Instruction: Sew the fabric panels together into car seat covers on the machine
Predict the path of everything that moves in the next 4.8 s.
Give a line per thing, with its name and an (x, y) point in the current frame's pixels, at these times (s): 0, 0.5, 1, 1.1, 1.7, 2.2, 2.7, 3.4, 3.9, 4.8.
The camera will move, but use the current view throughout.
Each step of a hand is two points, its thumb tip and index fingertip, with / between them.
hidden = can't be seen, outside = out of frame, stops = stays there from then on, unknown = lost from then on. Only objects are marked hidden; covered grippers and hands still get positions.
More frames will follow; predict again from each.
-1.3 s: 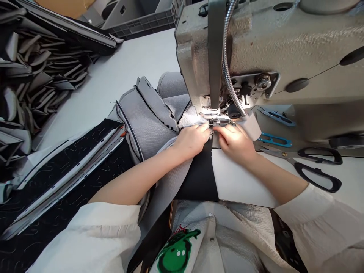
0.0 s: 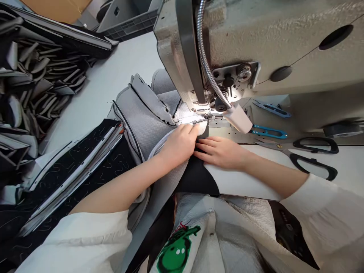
black seat cover with orange stripe and grey backing: (134, 152) (135, 151) (135, 151) (135, 151) (133, 145) (133, 138) (134, 135) (134, 144) (137, 144) (138, 144)
left hand: (193, 138)/(198, 129) (196, 140)/(200, 134) (197, 139)/(206, 123) (197, 137)/(205, 124) (197, 138)/(204, 127) (197, 134)/(204, 124) (194, 136)/(207, 125) (185, 149)/(197, 130) (198, 147)/(205, 126) (198, 152)/(202, 133)
right hand: (202, 160)/(195, 153) (205, 158)/(195, 150) (203, 155)/(197, 152) (204, 154)/(197, 150) (207, 169)/(196, 161) (211, 165)/(195, 158) (205, 171)/(188, 161) (192, 189)/(178, 170) (180, 178)/(178, 173) (165, 198)/(164, 204)

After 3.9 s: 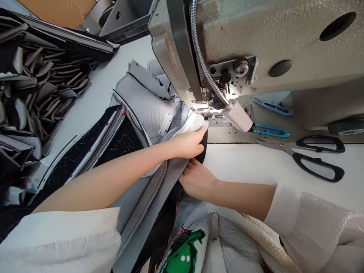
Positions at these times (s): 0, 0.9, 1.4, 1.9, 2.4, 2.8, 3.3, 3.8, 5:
black seat cover with orange stripe and grey backing: (136, 144) (138, 144) (138, 143) (140, 141) (142, 143) (140, 141) (141, 158) (135, 159) (131, 144)
left hand: (198, 146)/(205, 125) (198, 152)/(202, 132) (196, 150)/(203, 129) (198, 148)/(203, 126) (200, 148)/(204, 125) (202, 145)/(205, 126) (203, 211)/(212, 176) (180, 202)/(192, 177) (183, 165)/(197, 153)
right hand: (180, 178)/(178, 174) (165, 199)/(164, 205) unknown

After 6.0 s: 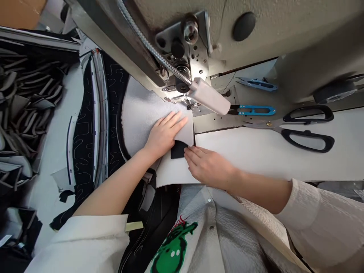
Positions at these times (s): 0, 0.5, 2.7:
black seat cover with orange stripe and grey backing: (119, 129) (111, 129) hidden
left hand: (169, 136)/(186, 119) (180, 139)/(189, 138) unknown
right hand: (190, 165)/(184, 154) (190, 165)/(184, 154) (188, 133)/(185, 126)

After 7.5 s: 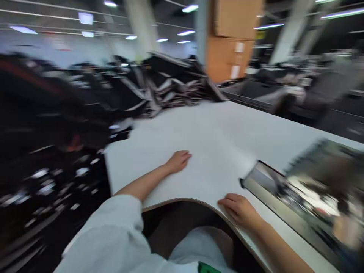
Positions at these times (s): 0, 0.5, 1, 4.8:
black seat cover with orange stripe and grey backing: hidden outside outside (191, 161)
thin black strap with white tag: hidden (119, 137) (110, 130) hidden
left hand: (186, 162)/(190, 158) (121, 143)/(119, 143) (109, 131)/(109, 132) unknown

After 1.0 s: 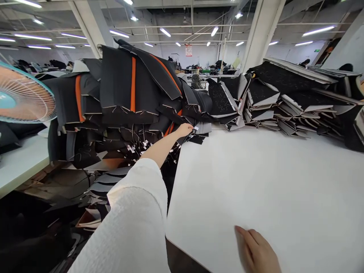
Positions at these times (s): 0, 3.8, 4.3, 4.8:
black seat cover with orange stripe and grey backing: (159, 76) (280, 242) (265, 251) (215, 175)
thin black strap with white tag: (195, 128) hidden outside (234, 239)
right hand: (247, 242)/(238, 230) (331, 264)/(333, 240) outside/(342, 261) (225, 257)/(243, 230)

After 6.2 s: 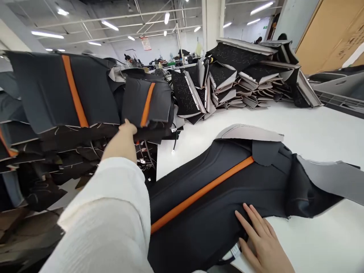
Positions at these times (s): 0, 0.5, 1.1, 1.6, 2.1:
black seat cover with orange stripe and grey backing: (216, 193) (214, 183) (244, 198) (221, 175) (234, 184)
black seat cover with orange stripe: (155, 115) (162, 118) stops
thin black strap with white tag: (233, 252) (220, 233) (241, 225) (261, 218) hidden
right hand: (242, 238)/(236, 213) (228, 218)/(228, 198) (244, 262)/(242, 251) (230, 262)/(232, 232) outside

